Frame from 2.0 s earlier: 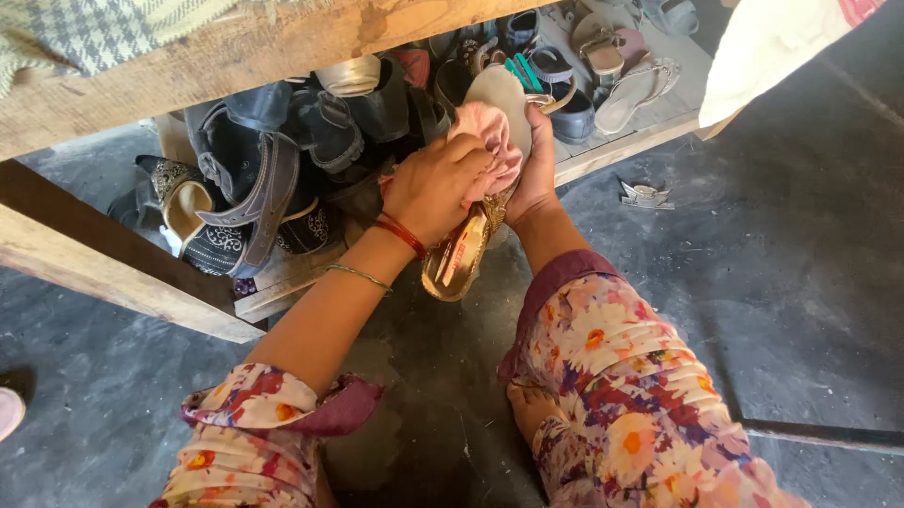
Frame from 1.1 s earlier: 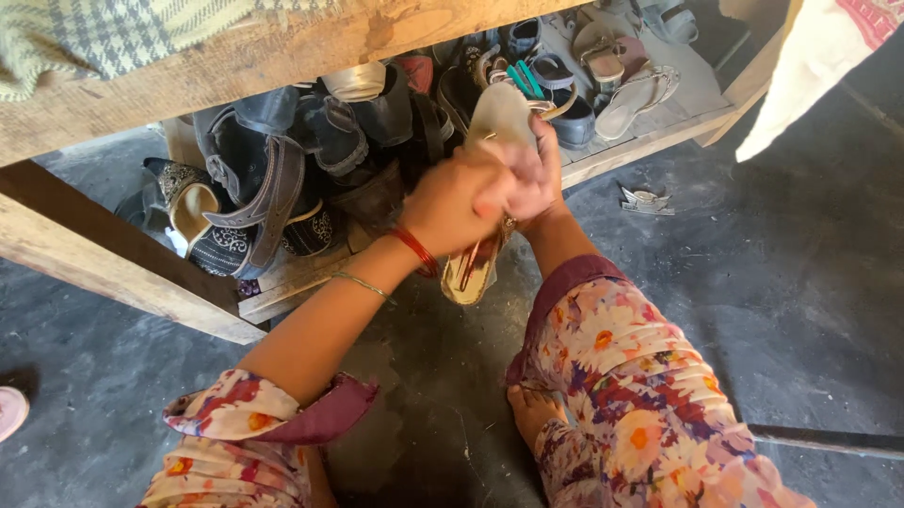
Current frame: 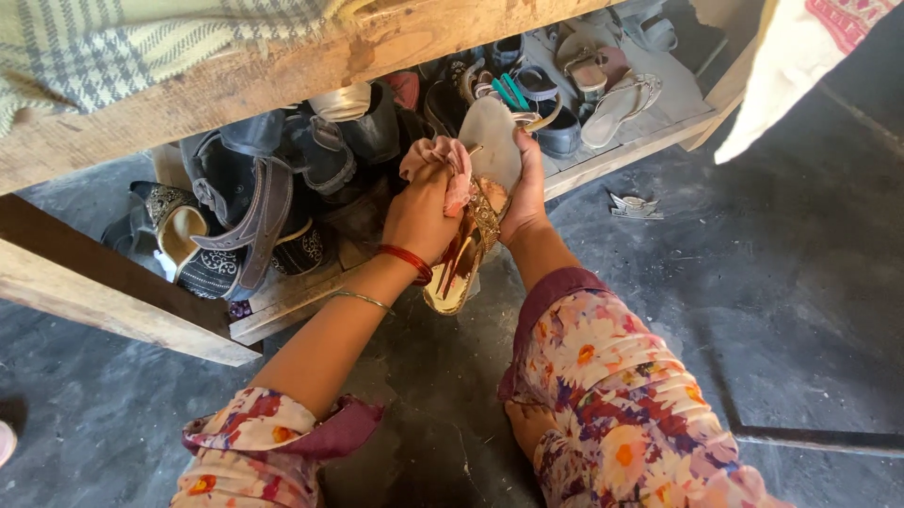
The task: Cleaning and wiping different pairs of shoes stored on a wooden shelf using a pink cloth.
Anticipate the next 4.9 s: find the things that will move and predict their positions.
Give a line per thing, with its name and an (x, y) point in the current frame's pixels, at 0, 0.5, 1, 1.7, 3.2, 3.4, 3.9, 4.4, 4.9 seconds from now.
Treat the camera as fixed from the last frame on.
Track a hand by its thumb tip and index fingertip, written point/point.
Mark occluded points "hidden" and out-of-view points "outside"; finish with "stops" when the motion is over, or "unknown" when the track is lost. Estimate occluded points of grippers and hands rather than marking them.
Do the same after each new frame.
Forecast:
pink cloth: (441, 167) (439, 183) (430, 189) (443, 184) (442, 190) (440, 197) (432, 228) (423, 195) (482, 159)
left hand: (458, 201)/(452, 173) (453, 205)/(439, 184) (452, 197)/(429, 183) (464, 176)/(455, 180) (456, 194)/(450, 168) (453, 205)/(446, 169) (448, 218)/(439, 205) (425, 177)/(411, 174) (501, 188)/(501, 160)
right hand: (523, 131)/(473, 129) (530, 131)/(483, 130) (526, 131)/(478, 134) (536, 131)/(483, 130) (517, 145)/(471, 149) (524, 144)/(483, 143) (528, 140)/(471, 142) (526, 132)/(472, 137) (518, 125)/(471, 127)

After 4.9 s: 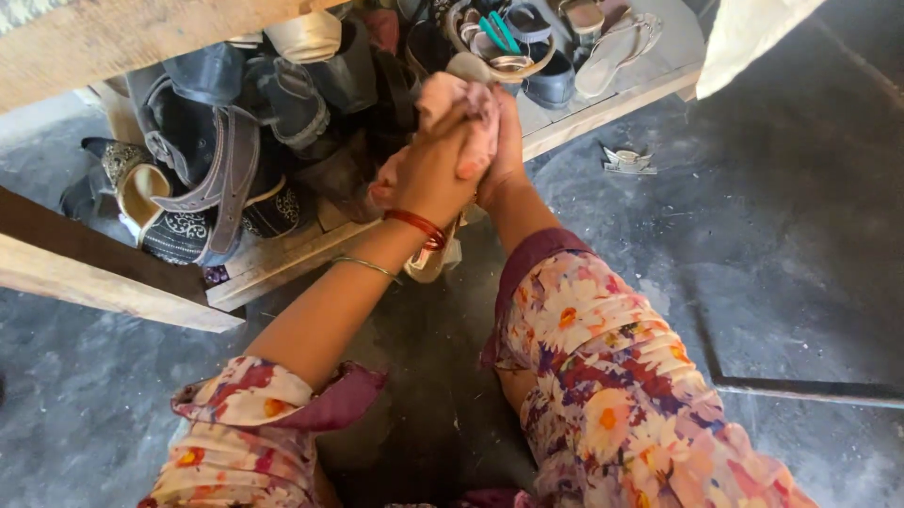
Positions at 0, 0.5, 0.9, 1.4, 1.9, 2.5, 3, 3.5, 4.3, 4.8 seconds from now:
pink cloth: (463, 120) (476, 160) (479, 159) (471, 144) (439, 123) (393, 284) (405, 286) (297, 273) (303, 120) (313, 126)
gold thong sandal: (452, 183) (483, 152) (466, 163) (454, 184) (444, 180) (489, 149) (466, 148) (345, 102) hidden hidden
left hand: (485, 153)/(484, 121) (486, 182)/(483, 175) (482, 162)/(477, 162) (468, 165)/(469, 144) (437, 132)/(431, 112) (425, 213)/(428, 222) (419, 221)/(430, 227) (289, 191)/(307, 181) (246, 25)/(234, 18) (254, 35)/(233, 32)
right hand: (503, 82)/(452, 85) (525, 99)/(478, 97) (518, 98)/(453, 110) (503, 89)/(458, 108) (485, 89)/(446, 95) (569, 96)/(509, 77) (537, 97)/(488, 76) (511, 86)/(479, 94) (487, 134)/(480, 114) (529, 129)/(518, 126)

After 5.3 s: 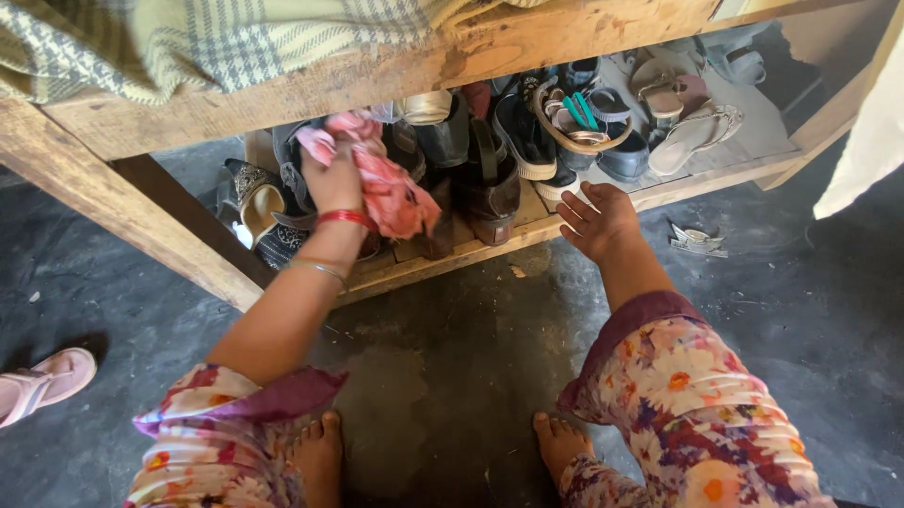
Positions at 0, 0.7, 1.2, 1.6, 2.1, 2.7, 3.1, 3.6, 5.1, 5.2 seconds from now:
pink cloth: (381, 181) (412, 230) (498, 246) (575, 216) (587, 266) (590, 253) stops
beige strappy sandal: (581, 126) (581, 126) (581, 126) (581, 126) (581, 126) (581, 126) (581, 126) (581, 126) (597, 149) (604, 189)
tan beaded flat shoe: hidden hidden hidden hidden hidden hidden hidden hidden (585, 185) (585, 229)
left hand: (344, 138)/(331, 129) (409, 187)/(410, 188) (470, 199)/(474, 201) (508, 197)/(504, 203) (540, 282)/(538, 283) (590, 189)/(601, 177) (575, 133)/(564, 141) (528, 114)/(527, 106) (561, 172)/(559, 174) (558, 207)/(564, 204)
right hand: (594, 187)/(580, 184) (584, 192)/(571, 190) (607, 207)/(594, 205) (637, 190)/(619, 190) (640, 187)/(630, 186) (631, 221)/(625, 223) (671, 235)/(660, 240) (677, 240)/(665, 244) (625, 217)/(614, 225) (626, 218)/(615, 226)

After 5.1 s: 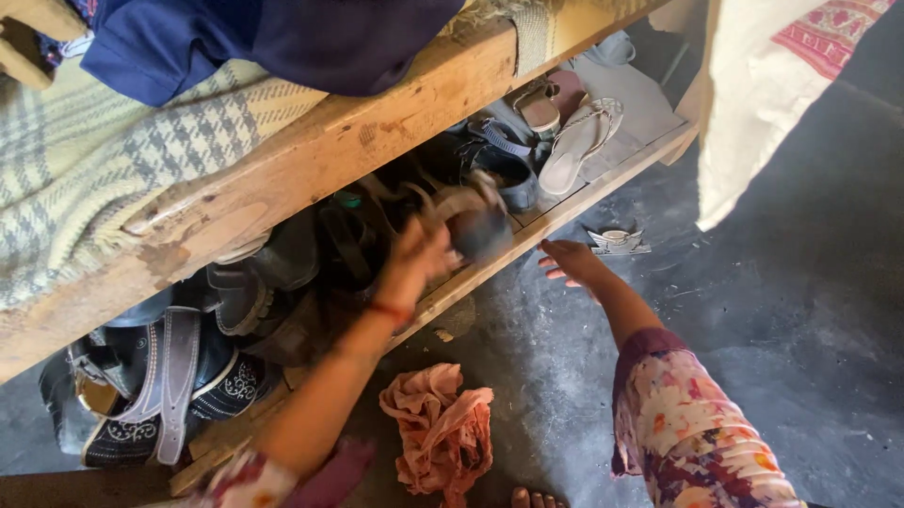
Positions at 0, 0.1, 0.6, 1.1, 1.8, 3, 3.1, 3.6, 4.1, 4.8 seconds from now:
beige strappy sandal: (460, 205) (476, 263) outside hidden hidden hidden hidden hidden hidden hidden
tan beaded flat shoe: (477, 234) (487, 295) (346, 481) outside stops
black slip-on shoe with white sole: (460, 234) (460, 234) (460, 234) (460, 234) (435, 233) (512, 412) (510, 425) stops
black slip-on shoe with white sole: (403, 205) (403, 205) (403, 205) (403, 205) (403, 205) (403, 205) (403, 205) (466, 327) (467, 424) (467, 424)
dark lace-up shoe: (487, 167) (487, 167) (487, 167) (487, 167) (487, 167) (487, 167) (487, 167) (487, 167) (487, 167) (480, 336)
left hand: (440, 232)/(443, 230) (444, 282)/(456, 270) outside/(397, 498) (491, 298)/(489, 252) (489, 243)/(494, 211) (506, 423)/(515, 402) (498, 340)/(500, 299) (482, 377)/(475, 360) (509, 236)/(503, 186) (463, 387)/(461, 386)
right hand: (544, 242)/(538, 250) (546, 244)/(540, 250) (555, 255)/(555, 257) (560, 251)/(558, 252) (564, 244)/(559, 245) (581, 248)/(574, 245) (582, 250)/(575, 247) (587, 253)/(580, 251) (591, 257)/(586, 258) (585, 266)/(582, 266)

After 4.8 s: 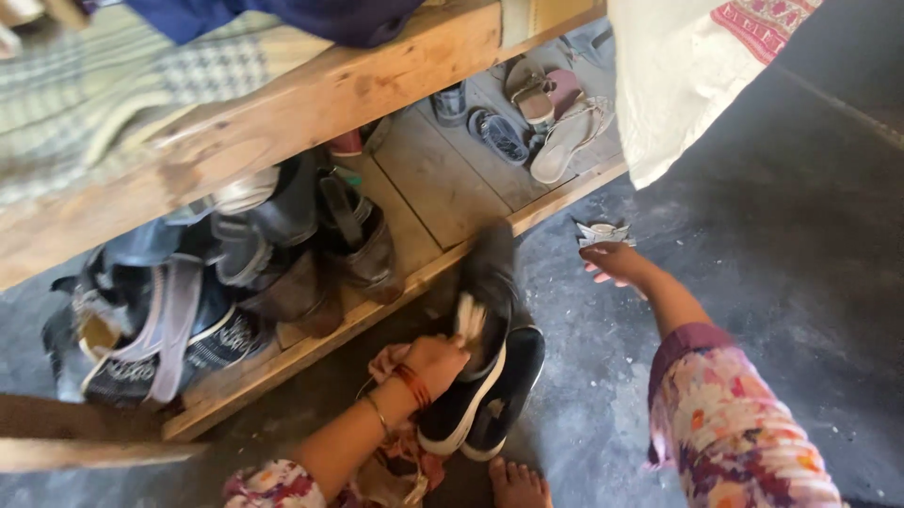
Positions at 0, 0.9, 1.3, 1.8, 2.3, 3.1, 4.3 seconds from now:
pink cloth: (403, 423) (403, 423) (398, 375) (341, 413) (356, 383) (274, 414) (303, 375)
black slip-on shoe with white sole: (460, 398) (467, 362) (453, 379) outside stops
dark lace-up shoe: (486, 292) (341, 495) stops
left hand: (459, 361)/(456, 360) (418, 435)/(409, 405) (417, 352)/(411, 339) (440, 376)/(442, 337) (369, 323)/(358, 290) (252, 288)/(274, 266) (317, 290)/(321, 278)
right hand: (584, 253)/(580, 254) (440, 385)/(448, 349) (434, 373)/(440, 348) (431, 281)/(393, 290) (473, 280)/(430, 257) (425, 312)/(414, 306) (417, 307)/(410, 289)

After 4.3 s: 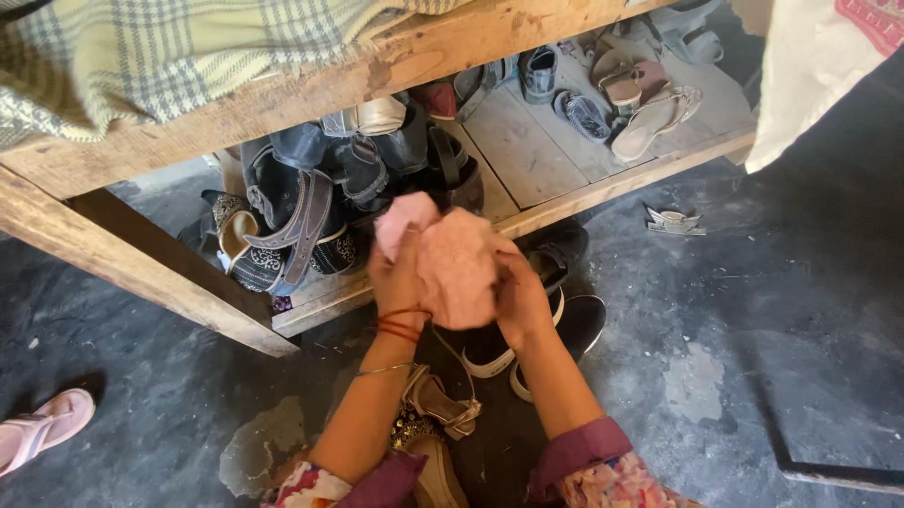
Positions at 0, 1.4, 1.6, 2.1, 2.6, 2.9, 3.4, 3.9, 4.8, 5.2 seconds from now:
pink cloth: (445, 257) (471, 270) (454, 281) (421, 310) (418, 299) (446, 240) (490, 155) (466, 154) (462, 150) (474, 150)
beige strappy sandal: (444, 404) (444, 404) (444, 404) (422, 387) (429, 358) (456, 331) (505, 219) (501, 171) (433, 125) (420, 127)
left hand: (416, 230)/(416, 223) (475, 290)/(460, 255) (460, 292)/(445, 266) (418, 312)/(404, 288) (415, 305)/(405, 285) (449, 247)/(434, 215) (491, 176)/(465, 144) (469, 177)/(449, 141) (447, 186)/(454, 142) (465, 183)/(472, 155)
right hand: (498, 257)/(489, 246) (484, 268)/(458, 268) (476, 288)/(439, 306) (445, 365)/(426, 386) (441, 317)/(432, 335) (459, 255)/(444, 272) (499, 186)/(491, 197) (527, 198)/(497, 190) (524, 181)/(450, 155) (534, 180)/(460, 143)

